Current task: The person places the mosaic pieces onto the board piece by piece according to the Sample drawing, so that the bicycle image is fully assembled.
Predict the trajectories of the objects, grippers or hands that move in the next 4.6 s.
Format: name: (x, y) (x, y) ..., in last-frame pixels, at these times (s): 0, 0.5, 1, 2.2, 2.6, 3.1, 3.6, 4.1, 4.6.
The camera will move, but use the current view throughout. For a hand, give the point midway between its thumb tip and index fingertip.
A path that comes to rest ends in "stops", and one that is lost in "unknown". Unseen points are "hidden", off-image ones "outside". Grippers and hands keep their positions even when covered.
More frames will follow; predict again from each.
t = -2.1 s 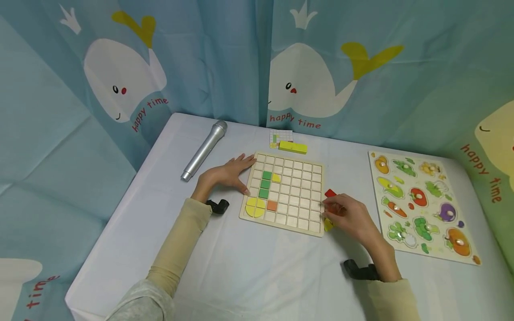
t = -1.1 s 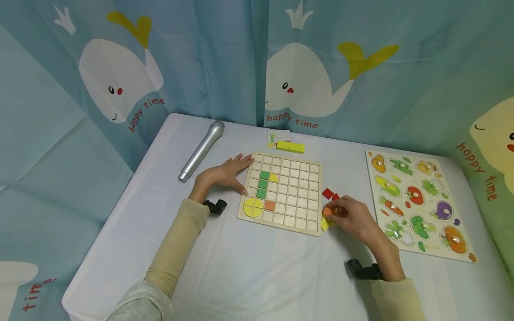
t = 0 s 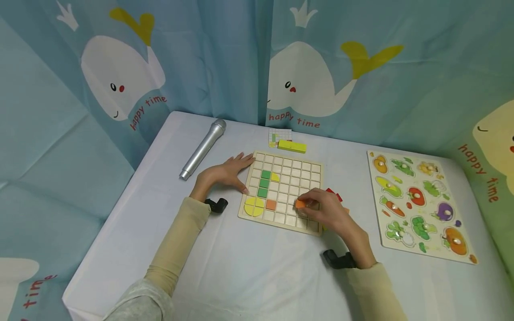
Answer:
orange square tile: (300, 204) (288, 204) (282, 206) stops
right hand: (310, 207) (298, 206) (291, 207) (300, 207) (318, 204) (344, 208) (353, 211) stops

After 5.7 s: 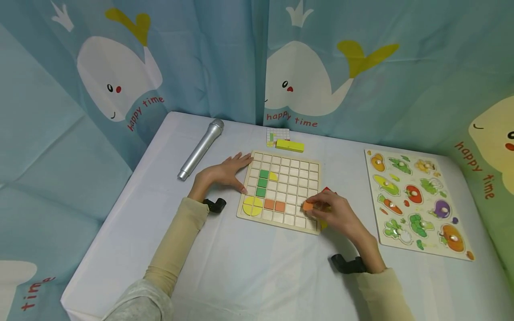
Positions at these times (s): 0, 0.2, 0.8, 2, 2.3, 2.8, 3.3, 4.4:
orange square tile: (308, 206) (301, 206) (292, 207) stops
right hand: (318, 209) (311, 209) (302, 209) (312, 206) (327, 204) (344, 204) (348, 198) (350, 199)

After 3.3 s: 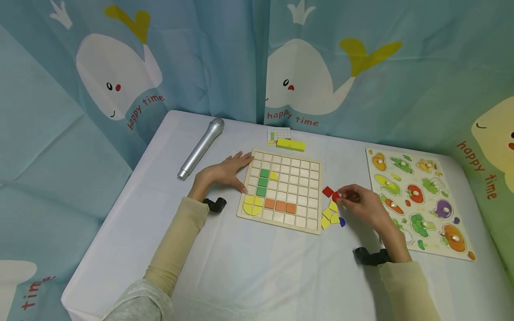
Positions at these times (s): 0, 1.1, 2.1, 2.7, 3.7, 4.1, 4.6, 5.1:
red quarter-circle tile: (336, 197) (338, 196) (311, 194) (302, 201) stops
right hand: (349, 198) (351, 199) (324, 195) (314, 199) (321, 193) (332, 194) (339, 190) (341, 192)

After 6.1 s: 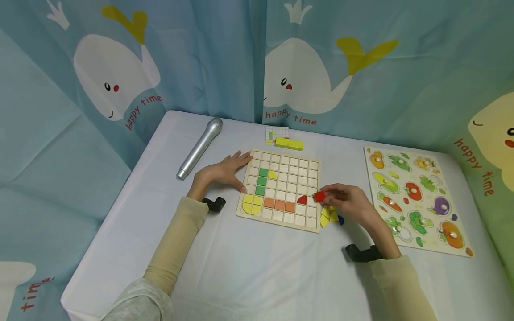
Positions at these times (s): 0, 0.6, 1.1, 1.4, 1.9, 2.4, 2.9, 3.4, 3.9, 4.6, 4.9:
yellow quarter-circle tile: (325, 212) (325, 212) (325, 212) (325, 212) (325, 212) (325, 211) (325, 212) (324, 205) (312, 208) (301, 209) (302, 211)
right hand: (334, 196) (325, 200) (326, 202) (327, 201) (336, 206) (335, 211) (336, 212) (334, 205) (324, 205) (312, 207) (311, 210)

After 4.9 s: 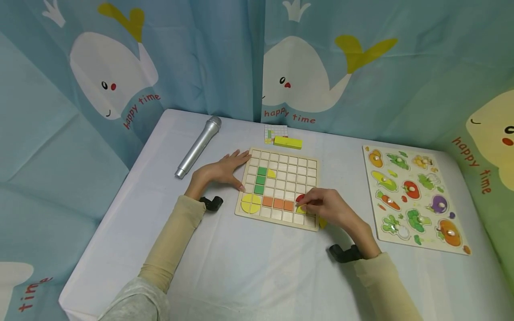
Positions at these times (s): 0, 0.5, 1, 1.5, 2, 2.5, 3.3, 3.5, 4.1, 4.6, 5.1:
yellow quarter-circle tile: (323, 223) (323, 223) (323, 223) (323, 223) (322, 218) (324, 219) (320, 209) (318, 208) (310, 210) stops
right hand: (310, 209) (310, 209) (313, 207) (328, 213) (332, 219) (334, 221) (332, 210) (331, 208) (324, 210) (322, 209) (330, 207)

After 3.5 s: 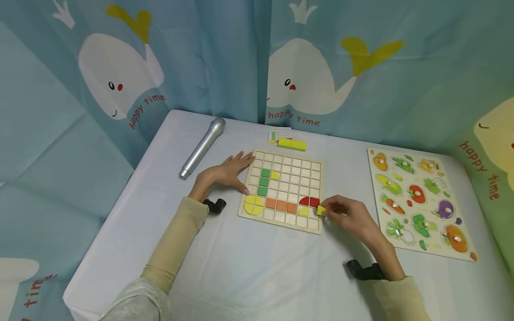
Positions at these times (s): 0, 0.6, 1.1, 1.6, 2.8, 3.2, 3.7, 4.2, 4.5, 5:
yellow quarter-circle tile: hidden hidden hidden hidden (330, 208) (329, 211) (326, 209) (315, 212) (307, 215) (306, 218)
right hand: (335, 211) (328, 212) (326, 212) (334, 210) (340, 209) (338, 211) (335, 211) (325, 212) (319, 216) (314, 216)

